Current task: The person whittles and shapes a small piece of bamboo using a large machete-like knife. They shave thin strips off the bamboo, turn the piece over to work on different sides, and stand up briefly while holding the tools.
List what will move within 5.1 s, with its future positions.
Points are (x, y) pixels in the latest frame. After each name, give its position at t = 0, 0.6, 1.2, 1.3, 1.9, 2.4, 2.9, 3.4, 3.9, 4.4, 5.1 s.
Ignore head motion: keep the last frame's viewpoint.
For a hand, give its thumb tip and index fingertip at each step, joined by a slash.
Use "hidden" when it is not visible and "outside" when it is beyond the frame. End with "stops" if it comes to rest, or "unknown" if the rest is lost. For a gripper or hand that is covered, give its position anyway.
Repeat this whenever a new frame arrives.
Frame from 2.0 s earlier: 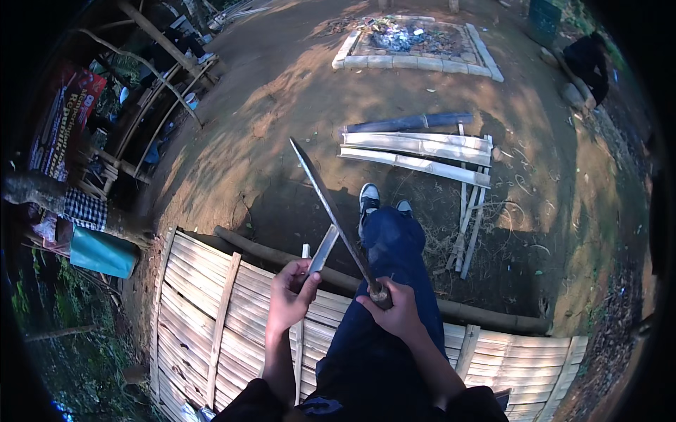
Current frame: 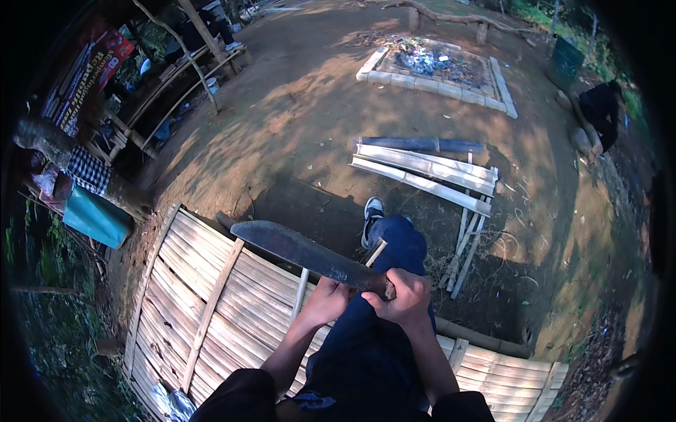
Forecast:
large machete: (312, 256) (405, 219) (325, 255) (327, 252) (345, 230) (330, 245) (522, 213) (348, 247) (337, 249) (446, 180) (325, 253)
flat bamboo strip with dark side: (374, 256) (364, 262) (378, 261) (376, 260) (360, 255) (370, 245) (346, 247) (384, 248) (392, 252) (382, 252) (386, 252)
left hand: (349, 279)/(359, 285) (350, 264)/(350, 286) (344, 281)/(363, 283) (346, 276)/(358, 284) (354, 251)/(351, 281) (337, 254)/(359, 276) (338, 245)/(346, 269) (372, 268)/(376, 276) (376, 274)/(369, 293) (370, 260)/(364, 289) (348, 252)/(367, 291)
right hand: (361, 294)/(390, 284) (414, 280)/(416, 288) (364, 300)/(379, 295) (363, 299)/(379, 296) (383, 269)/(413, 269) (374, 286)/(400, 283) (502, 243)/(489, 260) (387, 297)/(402, 291) (382, 291)/(406, 289) (443, 223)/(440, 247) (378, 291)/(404, 285)

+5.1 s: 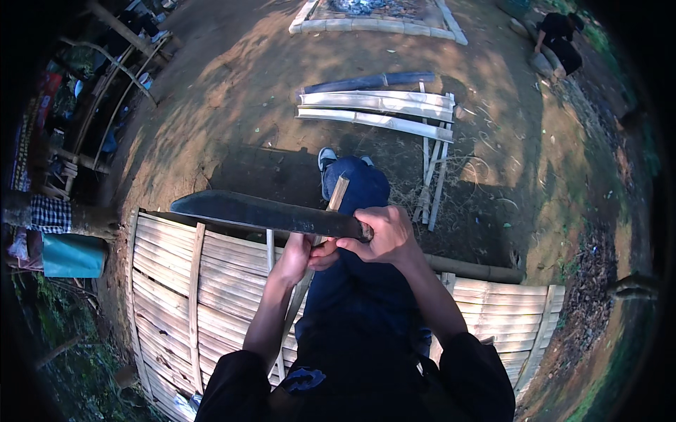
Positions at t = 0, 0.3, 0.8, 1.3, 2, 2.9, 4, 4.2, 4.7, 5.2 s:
large machete: (272, 215) (278, 215) (454, 96) (356, 155) (289, 235) (292, 240) (276, 259) (352, 169) (314, 217) (284, 250)
flat bamboo strip with dark side: (336, 198) (332, 198) (308, 229) (327, 232) (336, 225) (339, 224) (341, 235) (328, 257) (328, 239) (336, 237)
left hand: (293, 208)/(325, 246) (295, 220)/(333, 237) (318, 244)/(314, 261) (318, 238)/(329, 248) (326, 244)/(333, 252) (328, 242)/(333, 252) (321, 250)/(332, 263) (313, 257)/(320, 283) (320, 240)/(331, 251) (323, 253)/(327, 272)
right hand: (338, 243)/(366, 230) (338, 241)/(367, 233) (445, 136)/(444, 158) (391, 211)/(400, 212) (343, 263)/(367, 256) (348, 258)/(372, 249) (336, 273)/(364, 256) (380, 222)/(399, 225) (364, 253)/(383, 249) (339, 274)/(360, 261)

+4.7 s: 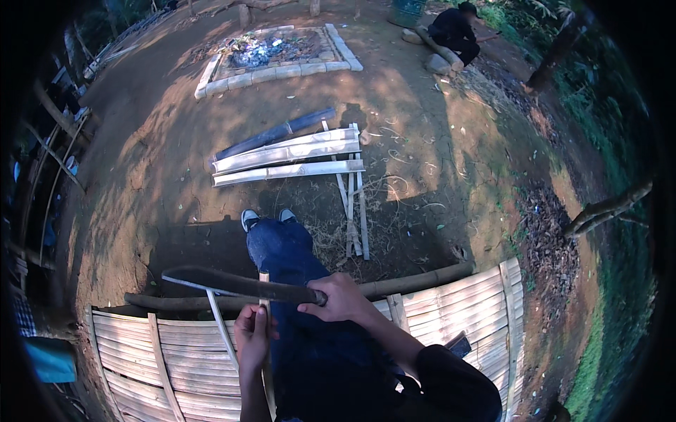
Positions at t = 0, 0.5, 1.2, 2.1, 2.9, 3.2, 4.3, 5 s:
large machete: (245, 287) (228, 323) (379, 159) (249, 295) (221, 301) (219, 336) (334, 177) (233, 329)
flat bamboo strip with dark side: (264, 303) (271, 299) (233, 293) (266, 270) (265, 291) (275, 293) (251, 294) (263, 291)
left hand: (257, 306)/(271, 312) (264, 316)/(273, 333) (225, 297)/(245, 316) (266, 301)/(271, 306) (259, 313)/(271, 324) (263, 311)/(278, 329) (244, 308)/(264, 314) (262, 323)/(272, 319)
right hand: (300, 306)/(318, 297) (284, 332)/(300, 314) (387, 215)/(387, 236) (301, 291)/(323, 270) (282, 321)/(300, 300) (281, 335)/(302, 306) (353, 231)/(358, 249) (288, 309)/(308, 289)

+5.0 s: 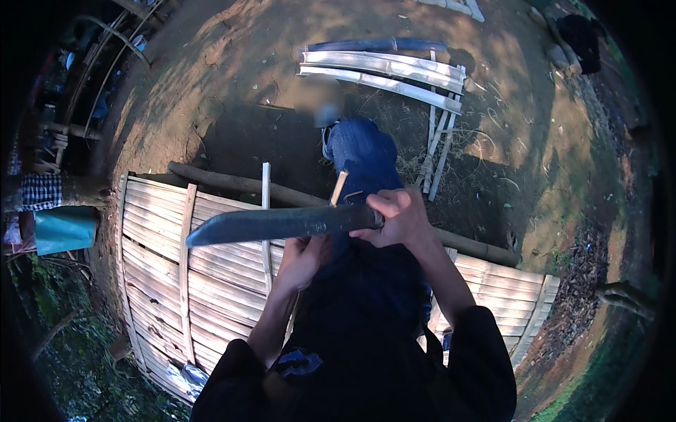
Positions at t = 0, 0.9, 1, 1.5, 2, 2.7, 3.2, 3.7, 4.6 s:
large machete: (285, 223) (272, 230) (271, 232) (469, 106) (282, 218) (285, 203) (279, 222) (281, 224) (315, 171)
flat bamboo strip with dark side: (337, 192) (332, 196) (329, 194) (325, 206) (339, 198) (344, 198) (347, 201) (346, 200) (327, 214)
left hand: (322, 227)/(334, 225) (316, 212)/(330, 226) (319, 214)/(329, 221) (314, 218)/(330, 237) (333, 226)/(339, 223) (326, 224)/(339, 228) (332, 222)/(344, 230) (335, 225)/(343, 231) (322, 214)/(331, 230)
right hand: (357, 221)/(385, 207) (340, 244)/(361, 222) (339, 244)/(362, 220) (465, 163)/(455, 186) (350, 243)/(371, 226) (351, 242)/(380, 227) (346, 250)/(374, 235) (347, 249)/(374, 233) (367, 224)/(387, 215)

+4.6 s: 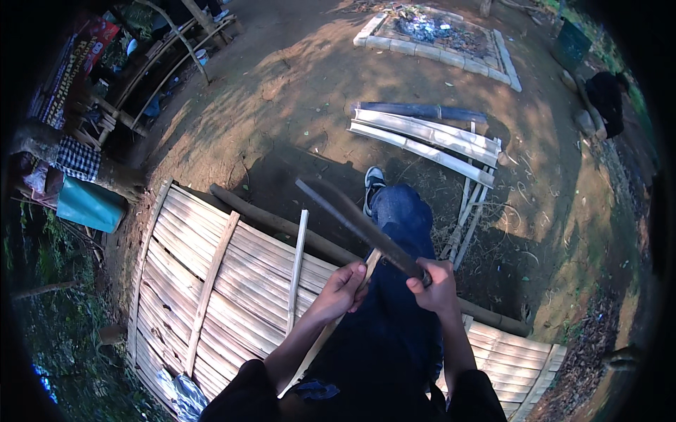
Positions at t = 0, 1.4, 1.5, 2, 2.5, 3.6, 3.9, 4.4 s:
large machete: (364, 229) (476, 161) (492, 166) (310, 253) (515, 185) (340, 253) (353, 254) (421, 231)
flat bamboo strip with dark side: (369, 268) (363, 265) (348, 243) (372, 248) (318, 254) (397, 272) (370, 252) (340, 233)
left hand: (364, 268)/(370, 283) (348, 273)/(343, 294) (340, 256)/(339, 274) (353, 265)/(357, 272) (312, 267)/(313, 276) (377, 292)/(382, 290) (357, 276)/(358, 273) (344, 246)/(342, 251)
right hand: (403, 281)/(419, 276) (468, 209)/(465, 232) (472, 219)/(462, 240) (365, 289)/(388, 281) (498, 217)/(496, 237) (377, 299)/(393, 296) (384, 305)/(401, 302) (437, 275)/(444, 288)

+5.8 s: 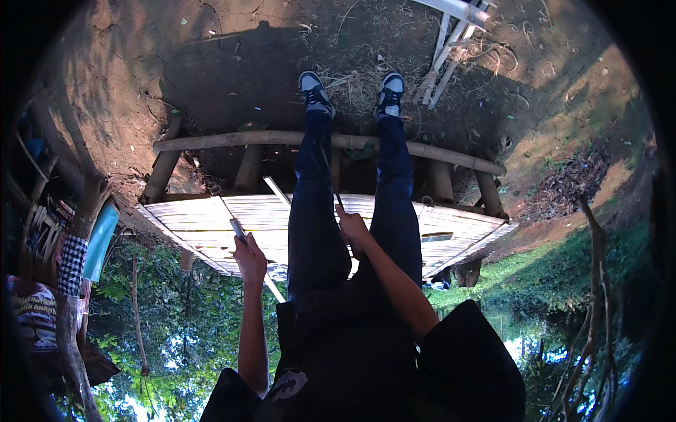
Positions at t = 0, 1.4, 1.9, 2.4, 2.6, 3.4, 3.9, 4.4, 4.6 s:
large machete: (335, 190) (400, 359) (408, 351) (442, 322) (409, 361) (378, 324) (342, 325) (324, 324) (374, 278)
flat bamboo strip with dark side: (240, 232) (320, 286) (282, 281) (281, 245) (293, 234) (286, 226) (282, 224) (259, 231) (264, 235)
left hand: (250, 233)/(249, 239) (336, 288)/(327, 284) (313, 255)/(309, 254) (295, 243)/(292, 248) (305, 234)/(301, 238) (297, 227)/(294, 229) (290, 228)/(289, 229) (270, 231)/(274, 236) (276, 235)/(280, 240)
right hand: (336, 207)/(344, 228) (459, 371)/(473, 354) (463, 366)/(491, 343) (480, 343)/(525, 320) (461, 382)/(500, 355) (413, 345)/(467, 321) (369, 361)/(421, 344) (355, 377)/(416, 370) (413, 321)/(465, 323)

